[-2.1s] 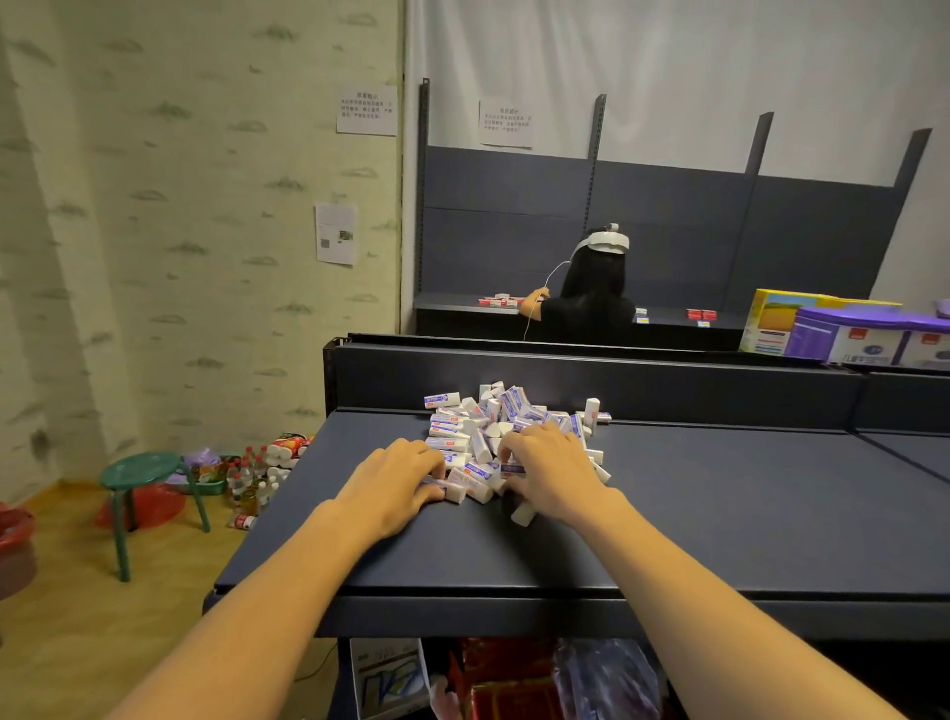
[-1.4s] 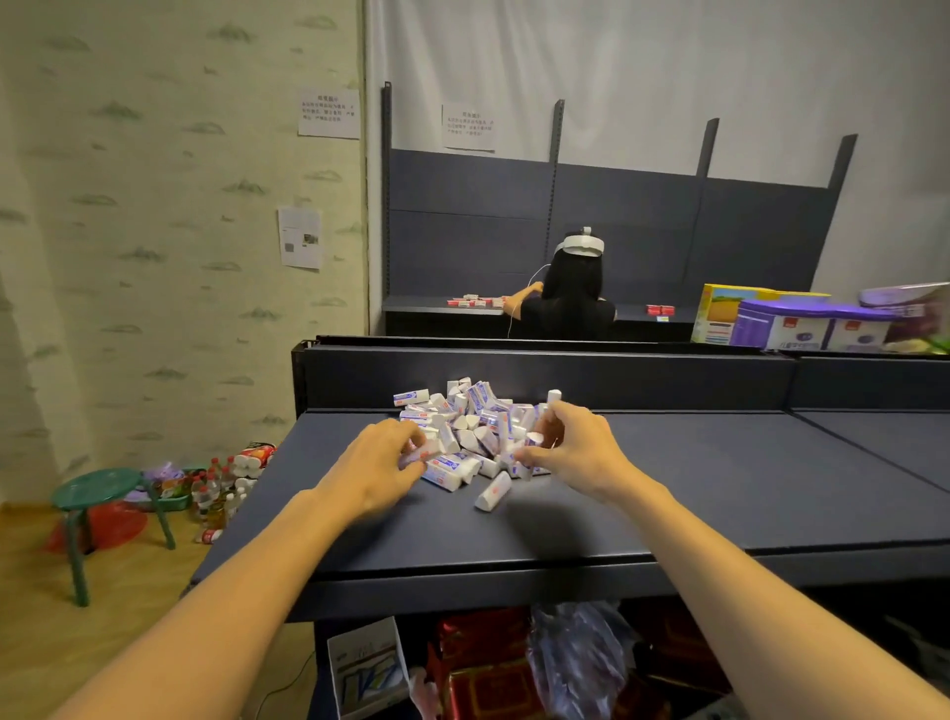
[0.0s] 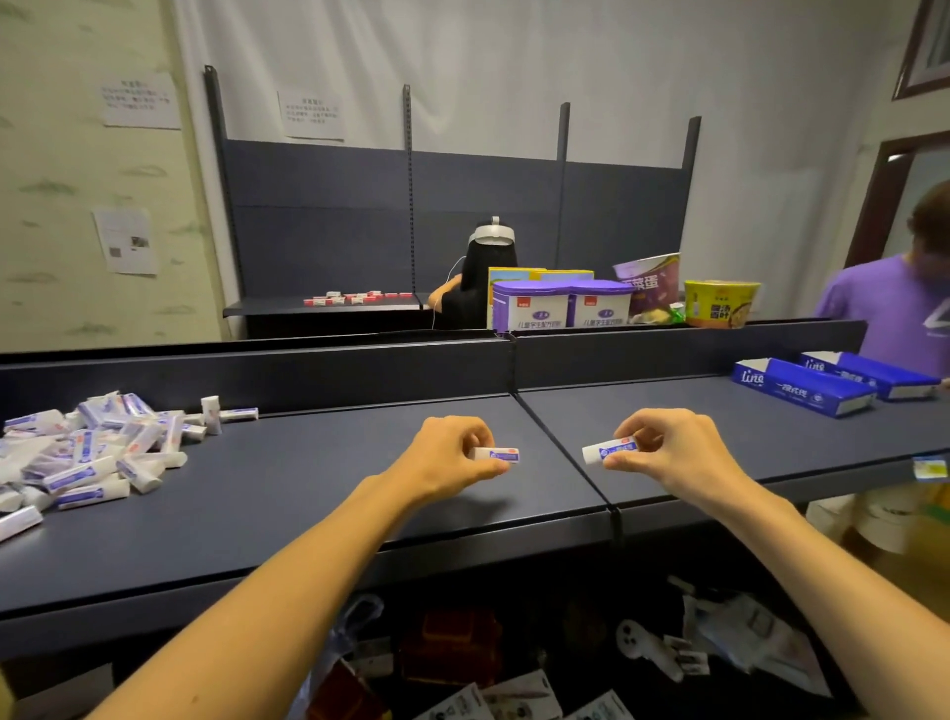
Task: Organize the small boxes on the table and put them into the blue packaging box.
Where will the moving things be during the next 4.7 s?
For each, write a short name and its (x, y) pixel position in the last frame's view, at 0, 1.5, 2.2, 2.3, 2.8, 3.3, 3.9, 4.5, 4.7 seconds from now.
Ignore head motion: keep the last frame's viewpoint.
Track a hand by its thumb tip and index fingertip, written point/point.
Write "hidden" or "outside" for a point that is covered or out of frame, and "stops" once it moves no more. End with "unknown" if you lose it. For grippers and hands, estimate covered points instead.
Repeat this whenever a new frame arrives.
small white and blue box: (496, 454) (784, 380) (751, 354) (751, 353) (753, 357) (766, 362) (778, 360) (799, 360) (802, 367)
small white and blue box: (610, 450) (860, 365) (804, 357) (799, 357) (787, 363) (790, 377) (792, 379) stops
left hand: (508, 460)/(491, 455) (790, 383)/(769, 380) (756, 355)/(737, 356) (755, 355)/(738, 356) (750, 364)/(742, 360) (764, 369)/(754, 365) (775, 365)/(763, 363) (796, 362)/(777, 357) (800, 371)/(780, 364)
right hand: (600, 462)/(611, 442) (859, 372)/(859, 362) (802, 363)/(799, 356) (797, 362)/(794, 355) (778, 363)/(770, 359) (777, 374)/(766, 368) (779, 374)/(766, 364) (787, 366)/(781, 363) (784, 368)/(780, 367)

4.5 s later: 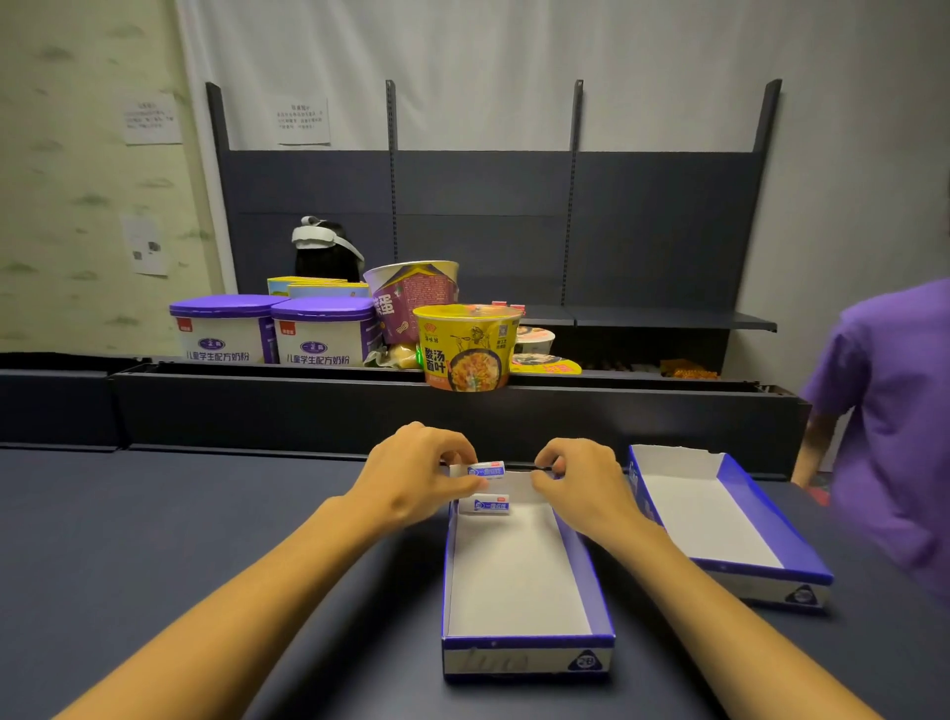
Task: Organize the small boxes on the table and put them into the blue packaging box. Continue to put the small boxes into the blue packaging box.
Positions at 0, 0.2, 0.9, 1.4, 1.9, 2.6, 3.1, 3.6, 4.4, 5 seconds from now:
small white and blue box: (478, 471) (488, 484) (496, 514) (510, 509) hidden hidden hidden hidden hidden hidden
left hand: (491, 472)/(479, 454) (502, 489)/(489, 467) (496, 503)/(494, 483) (471, 450)/(464, 424) (216, 495)/(213, 458) outside outside outside outside outside
right hand: (533, 469)/(535, 461) (537, 471)/(535, 467) (544, 466)/(542, 465) (513, 418)/(514, 401) (290, 444)/(298, 411) outside outside outside outside outside

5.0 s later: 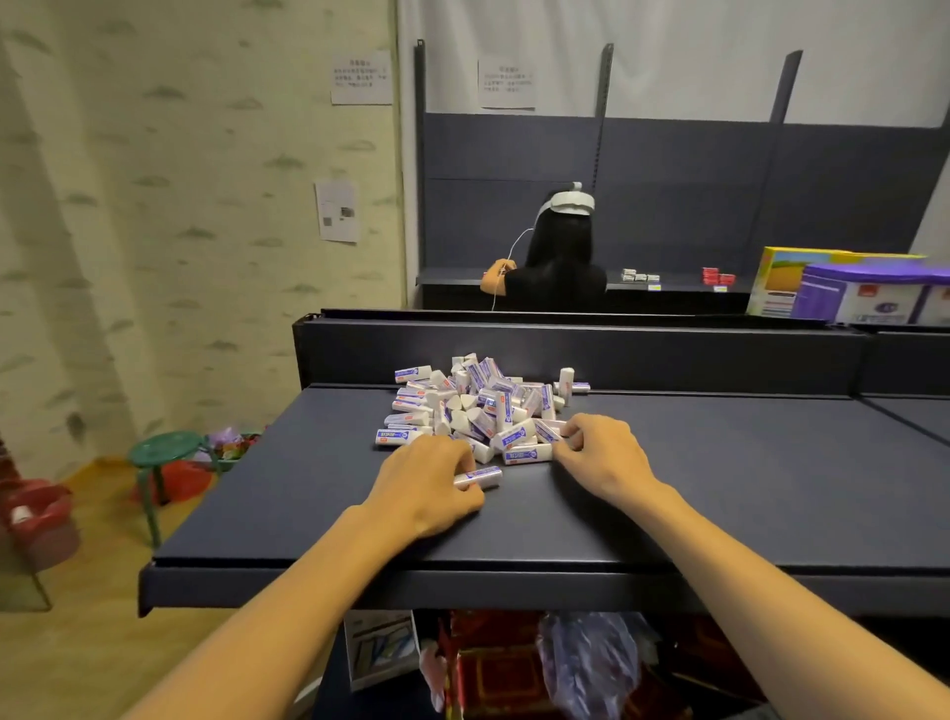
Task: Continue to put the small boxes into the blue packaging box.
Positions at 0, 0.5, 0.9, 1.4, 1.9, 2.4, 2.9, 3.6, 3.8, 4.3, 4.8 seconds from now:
small white and blue box: (477, 478) (477, 465) (458, 465) (456, 496) (555, 483) (801, 502) outside outside outside outside outside
small white and blue box: (549, 434) (553, 433) (575, 433) (593, 469) (667, 482) (945, 499) outside outside outside outside outside
left hand: (478, 483)/(472, 471) (474, 469)/(470, 450) (457, 470)/(453, 451) (458, 505)/(451, 485) (555, 495)/(551, 473) (832, 516)/(810, 486) outside outside outside outside outside
right hand: (556, 441)/(561, 440) (555, 445)/(558, 456) (562, 448)/(574, 426) (548, 482)/(579, 457) (673, 484)/(667, 459) outside outside outside outside outside outside

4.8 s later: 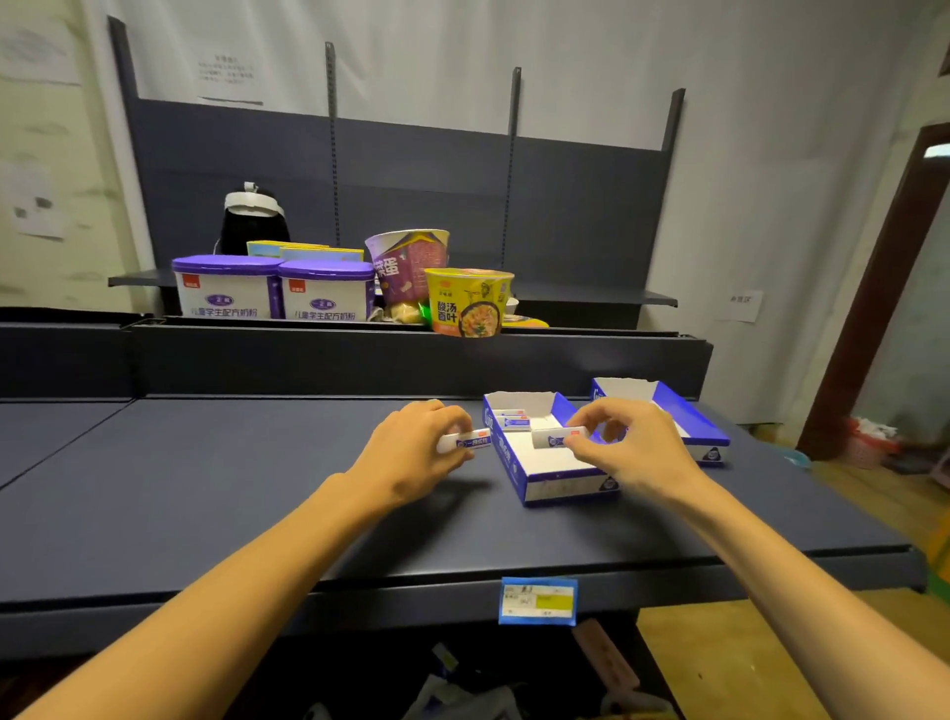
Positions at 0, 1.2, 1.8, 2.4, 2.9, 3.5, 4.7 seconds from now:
small white and blue box: (466, 439) (508, 386) (515, 384) (557, 395) (554, 425) (562, 422) (524, 446)
small white and blue box: (558, 438) (515, 428) (518, 429) (527, 427) stops
left hand: (474, 452)/(471, 429) (502, 401)/(495, 393) (506, 400)/(500, 389) (542, 407)/(536, 390) (535, 434)/(527, 416) (537, 423)/(529, 407) (73, 500)/(80, 470)
right hand: (566, 433)/(570, 424) (516, 420)/(518, 414) (521, 411)/(520, 396) (558, 386)/(557, 375) (562, 384)/(558, 376) (561, 383)/(558, 373) (215, 454)/(223, 431)

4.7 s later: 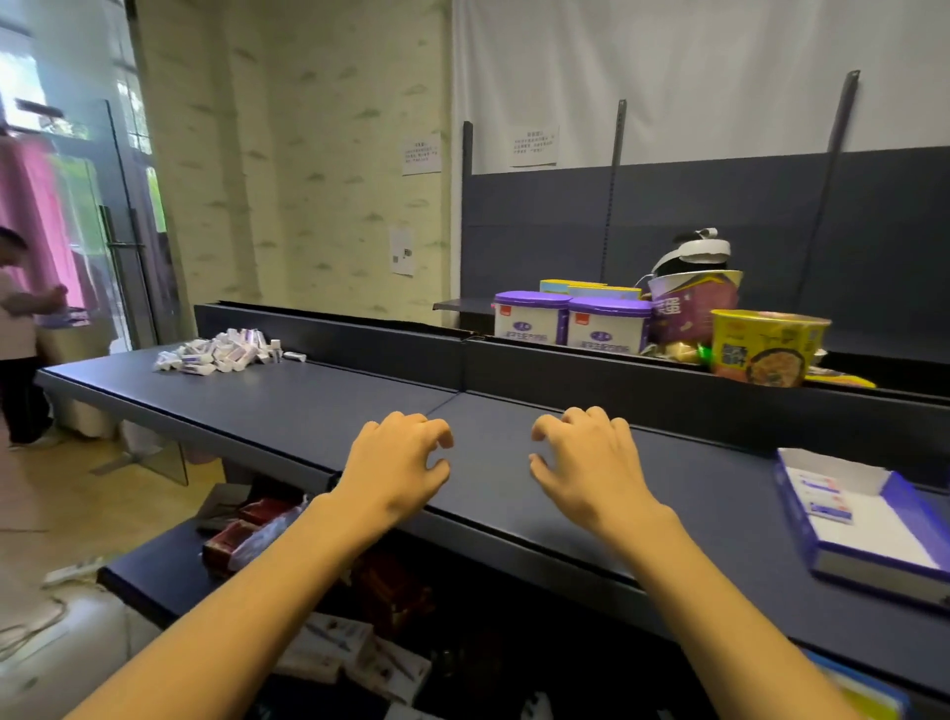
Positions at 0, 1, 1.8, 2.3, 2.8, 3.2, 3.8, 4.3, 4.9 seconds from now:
small white and blue box: hidden hidden hidden (188, 359) (188, 359) (185, 362) (196, 363) (190, 362) (193, 382)
left hand: (454, 447)/(456, 429) (179, 385)/(186, 377) (133, 370)/(142, 364) (125, 350)/(138, 345) (146, 361)/(162, 351) (148, 362)/(157, 358) (141, 362)/(152, 354) (140, 363)/(147, 353) (147, 368)/(152, 366)
right hand: (531, 440)/(534, 425) (243, 377)/(254, 364) (184, 356)/(194, 350) (171, 346)/(183, 344) (173, 355)/(194, 354) (175, 356)/(188, 355) (186, 360)/(196, 362) (182, 366)/(186, 358) (181, 389)/(185, 381)

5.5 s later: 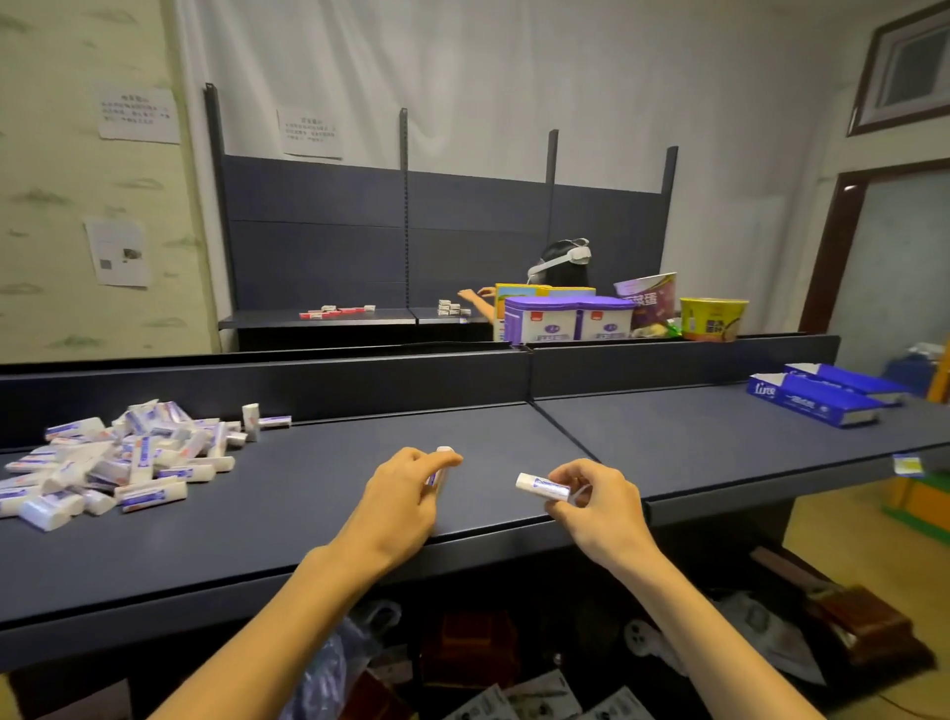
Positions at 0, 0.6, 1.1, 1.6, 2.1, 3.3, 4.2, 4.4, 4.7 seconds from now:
small white and blue box: (438, 468) (560, 419) (638, 410) (756, 414) (808, 399) (770, 380) (815, 392) (815, 400) (815, 407)
small white and blue box: (543, 487) (627, 425) (699, 417) (818, 416) (862, 392) (809, 398) (825, 397) stops
left hand: (431, 477)/(459, 452) (564, 422)/(572, 404) (651, 412)/(641, 404) (773, 419)/(752, 407) (824, 398)/(805, 389) (786, 381)/(763, 374) (828, 392)/(808, 383) (826, 397)/(805, 389) (826, 404)/(804, 396)
right hand: (542, 502)/(547, 483) (626, 442)/(630, 428) (697, 427)/(702, 415) (813, 426)/(815, 416) (858, 397)/(849, 386) (797, 400)/(787, 394) (811, 374)/(803, 371) stops

